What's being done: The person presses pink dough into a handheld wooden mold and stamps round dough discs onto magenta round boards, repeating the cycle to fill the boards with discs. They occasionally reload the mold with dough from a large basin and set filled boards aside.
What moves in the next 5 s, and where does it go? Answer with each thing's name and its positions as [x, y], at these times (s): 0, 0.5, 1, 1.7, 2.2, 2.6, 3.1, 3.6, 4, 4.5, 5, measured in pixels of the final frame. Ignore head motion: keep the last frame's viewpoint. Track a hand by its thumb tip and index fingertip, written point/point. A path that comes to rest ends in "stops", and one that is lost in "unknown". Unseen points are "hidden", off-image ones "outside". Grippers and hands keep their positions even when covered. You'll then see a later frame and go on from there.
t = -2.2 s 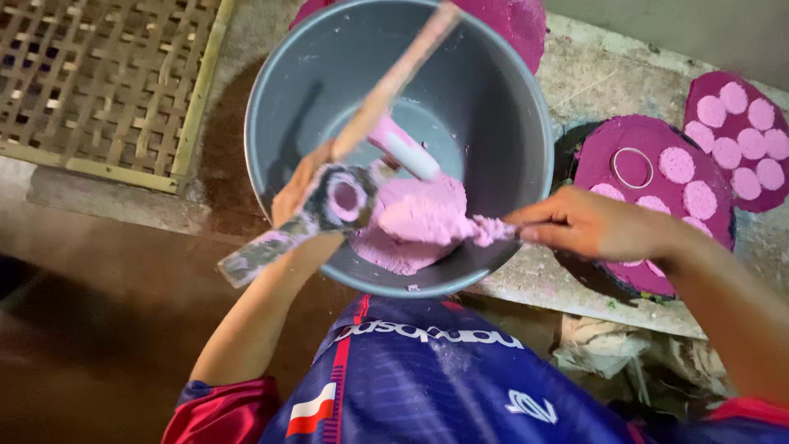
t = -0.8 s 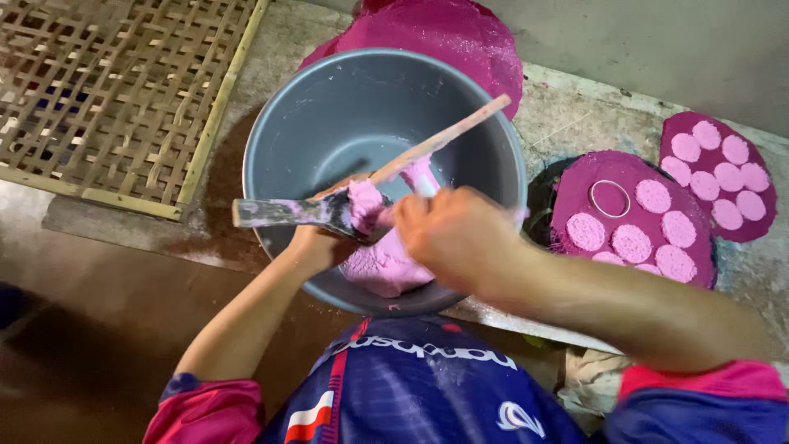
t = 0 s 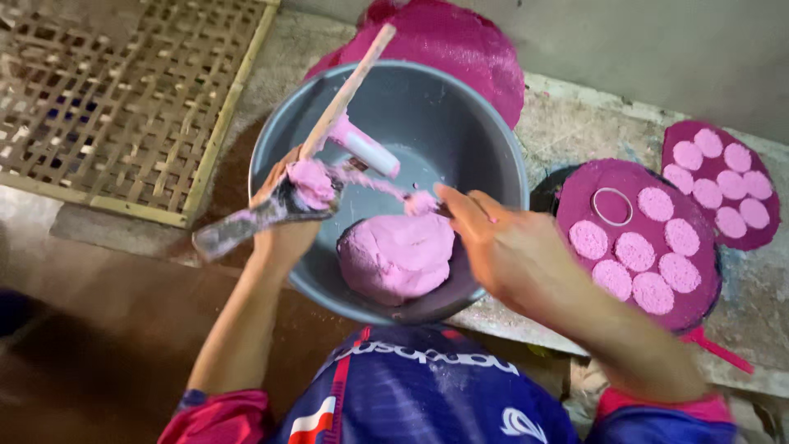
wooden dough press with brass nozzle: [308, 185] [330, 179] [271, 134] [386, 304] [523, 281] outside outside outside [773, 288] [679, 232] [647, 209]
dough-covered metal spatula: [394, 191] [388, 184] [355, 255] hidden hidden [374, 276] stops
white plastic ring: [613, 207] [613, 207] [613, 207] [613, 207] [613, 207] [613, 207] [613, 207] [601, 232] [610, 228] [623, 225] [623, 225]
left hand: [339, 185]/[325, 154] [351, 195]/[326, 166] [296, 171]/[290, 156] [414, 309]/[420, 268] [532, 260]/[541, 198] [581, 189]/[561, 167] [551, 239]/[527, 223] [581, 257]/[578, 204] [591, 261]/[588, 202] [617, 155]/[639, 151] [577, 144]/[590, 144]
right hand: [459, 234]/[447, 193] [422, 223]/[411, 194] [391, 257]/[379, 218] [447, 344]/[418, 324] [566, 361]/[516, 296] [724, 370]/[728, 320] [742, 363]/[744, 325] [727, 345]/[725, 308] [722, 332]/[710, 298] [720, 252]/[676, 281] [682, 223]/[664, 267]

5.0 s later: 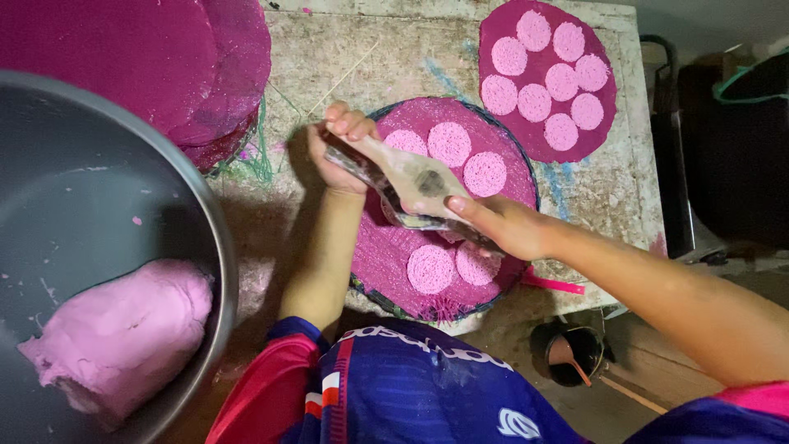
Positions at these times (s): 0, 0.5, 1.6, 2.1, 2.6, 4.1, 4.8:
wooden dough press with brass nozzle: [419, 187] [414, 169] [481, 171] [589, 242] [485, 225] [393, 218] [409, 200]
white plastic ring: [405, 206] [405, 206] [405, 206] [396, 225] [382, 248] stops
left hand: [307, 119]/[329, 112] [318, 77]/[332, 86] [398, 193]/[368, 137] [404, 254]/[365, 190] [391, 236]/[361, 171] [278, 160]/[305, 180] [324, 166]/[385, 187]
right hand: [457, 200]/[461, 243] [445, 193]/[450, 207] [530, 233]/[481, 214] [608, 313]/[566, 251] [523, 284]/[483, 277] [426, 231]/[440, 238] [445, 223]/[455, 234]

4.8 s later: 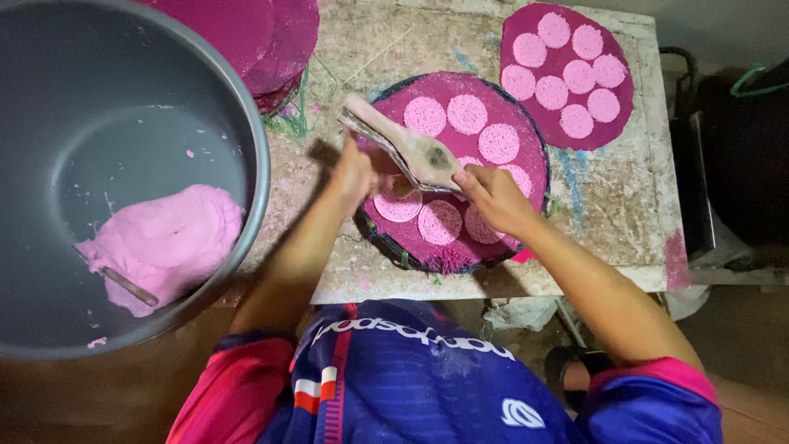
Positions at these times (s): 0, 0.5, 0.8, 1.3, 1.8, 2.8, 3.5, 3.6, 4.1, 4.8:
wooden dough press with brass nozzle: [425, 158] [478, 150] [527, 178] [303, 84] [276, 110] stops
white plastic ring: [397, 199] [397, 198] [396, 193] [316, 231] [348, 212] [392, 201] [355, 216] [351, 218] [322, 228] hidden
left hand: [353, 112]/[404, 145] [392, 204]/[366, 140] [405, 222]/[368, 148] [335, 255]/[276, 202] [364, 246]/[316, 180] [401, 227]/[372, 161] [369, 243]/[329, 182] [367, 243]/[325, 182] [341, 248]/[296, 197] [382, 147]/[369, 123]
right hand: [457, 174]/[466, 193] [510, 190]/[480, 191] [545, 222]/[505, 228] [305, 120]/[327, 103] [368, 148]/[355, 136] [449, 209]/[419, 182] [417, 199]/[406, 186] [414, 199]/[405, 187] [474, 191]/[457, 165] [535, 178]/[541, 178]

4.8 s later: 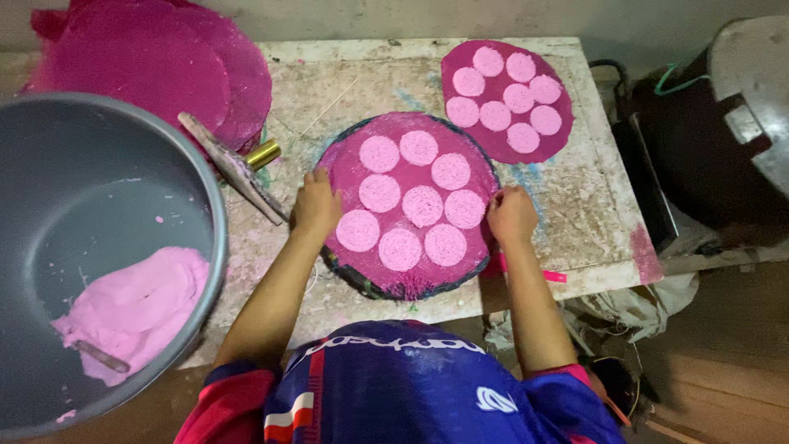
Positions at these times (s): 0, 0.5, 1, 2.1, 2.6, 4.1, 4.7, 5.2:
wooden dough press with brass nozzle: [237, 170] [237, 170] [237, 170] [237, 170] [245, 125] [30, 357] outside outside
dough-covered metal spatula: [99, 355] [99, 355] [99, 355] [99, 355] [99, 355] [130, 237] hidden hidden
white plastic ring: hidden hidden hidden [295, 272] [317, 264] [346, 238] stops
magenta round mat with dough discs: [407, 203] [409, 204] [506, 187] [557, 167] stops
lump of pink dough: [136, 311] [136, 311] [136, 311] [136, 311] [136, 311] [136, 311] [152, 317] [126, 318]
left hand: [343, 187]/[327, 168] [340, 194]/[348, 164] [445, 153]/[462, 116] [270, 280]/[255, 264] [298, 268]/[287, 271] outside/[12, 378] outside outside
right hand: [491, 195]/[497, 194] [487, 195]/[482, 180] [600, 171]/[593, 152] [294, 189]/[290, 161] [249, 155]/[273, 126] [58, 250]/[16, 253] [133, 299]/[144, 293] [168, 341]/[171, 331]

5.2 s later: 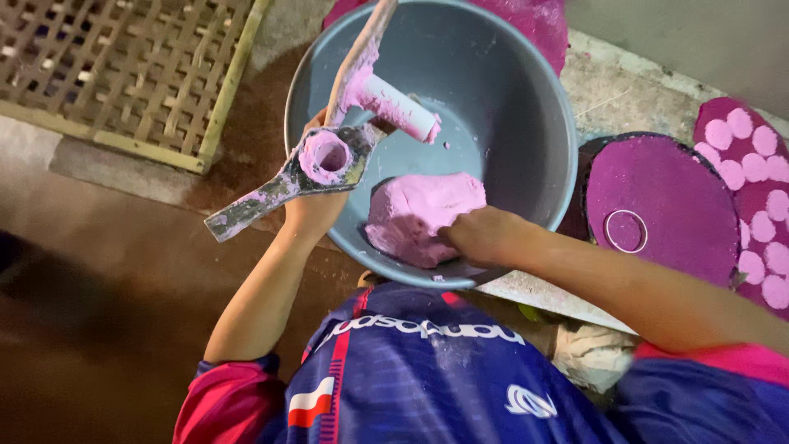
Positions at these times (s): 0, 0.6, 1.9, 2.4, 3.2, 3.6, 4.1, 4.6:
wooden dough press with brass nozzle: [330, 146] [406, 161] [404, 130] [373, 140] [379, 132] [365, 97] [337, 55] [494, 187]
dough-covered metal spatula: hidden hidden [442, 166] [439, 159] [439, 166] [397, 173] [380, 182] hidden
left hand: [363, 151]/[334, 109] [410, 190]/[409, 130] [386, 135]/[383, 73] [385, 162]/[376, 135] [391, 141]/[382, 95] [372, 108]/[365, 59] [349, 89]/[304, 32] [442, 241]/[451, 231]
right hand: [458, 252]/[448, 243] [476, 196]/[469, 184] [474, 186]/[467, 182] [528, 208]/[506, 181] [498, 205]/[485, 186] [433, 209]/[424, 169] [422, 214]/[412, 194] [613, 129]/[547, 76]

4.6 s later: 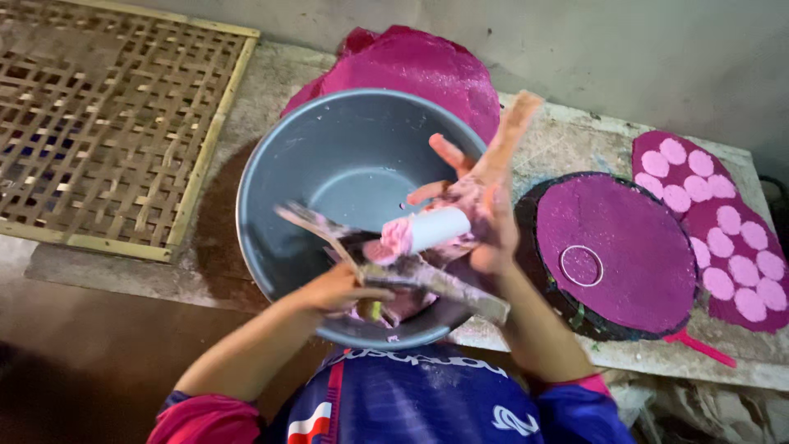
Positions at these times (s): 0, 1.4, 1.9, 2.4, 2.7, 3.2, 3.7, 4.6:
wooden dough press with brass nozzle: [425, 247] [769, 307] [727, 287] [770, 315] [756, 329] [668, 289] [627, 256] [633, 260]
white plastic ring: [581, 265] [581, 265] [581, 265] [576, 246] [591, 276] hidden hidden [605, 276]
black-rimmed round tray: [611, 257] [600, 252] [605, 239] [613, 241] stops
left hand: [397, 300]/[408, 289] [551, 296]/[546, 293] [566, 285]/[562, 273] [568, 270]/[556, 220] [577, 302]/[576, 244] [592, 206]/[644, 197] [550, 192]/[563, 199] [566, 192]/[579, 200]
right hand: [504, 190]/[451, 149] [742, 354]/[728, 321] [708, 320]/[690, 292] [738, 354]/[725, 322] [727, 370]/[718, 338] [704, 311]/[652, 334] [670, 275]/[661, 313] [670, 275]/[658, 310]

